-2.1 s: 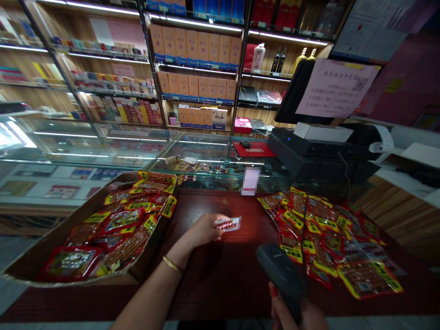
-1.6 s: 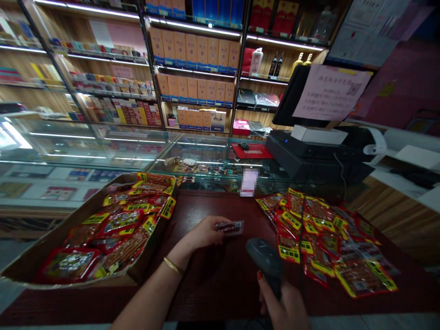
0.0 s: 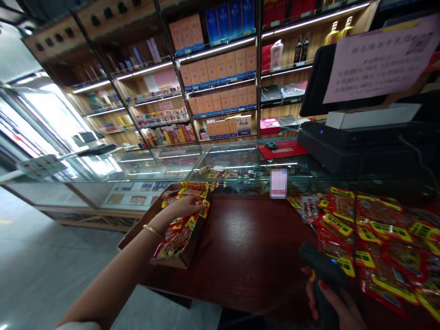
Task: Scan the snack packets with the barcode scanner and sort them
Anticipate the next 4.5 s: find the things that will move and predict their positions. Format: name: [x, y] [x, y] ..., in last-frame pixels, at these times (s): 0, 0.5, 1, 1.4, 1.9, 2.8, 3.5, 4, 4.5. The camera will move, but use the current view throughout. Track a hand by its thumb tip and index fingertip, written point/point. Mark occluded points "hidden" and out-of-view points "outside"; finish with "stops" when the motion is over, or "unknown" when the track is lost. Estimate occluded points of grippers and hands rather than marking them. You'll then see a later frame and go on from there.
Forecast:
black handheld barcode scanner: [322, 270] [320, 269] [324, 270] [310, 266] [309, 264] [323, 267] [321, 269] [311, 266] [312, 267]
yellow-edged snack packet: [215, 198] [231, 191] [261, 220] [261, 219] [262, 221] [333, 198] hidden hidden hidden
right hand: [312, 276]/[303, 273] [312, 281]/[303, 276] [311, 278]/[306, 274] [300, 278]/[301, 298] [298, 277]/[301, 298] [321, 276]/[302, 269] [310, 275]/[300, 273] [305, 275]/[298, 274] [304, 275]/[296, 273]

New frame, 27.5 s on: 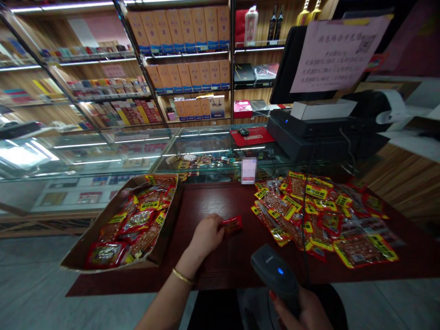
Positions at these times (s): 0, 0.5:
small red snack packet: [230, 225] [225, 214]
left hand: [223, 228]/[227, 229] [225, 220]/[222, 212]

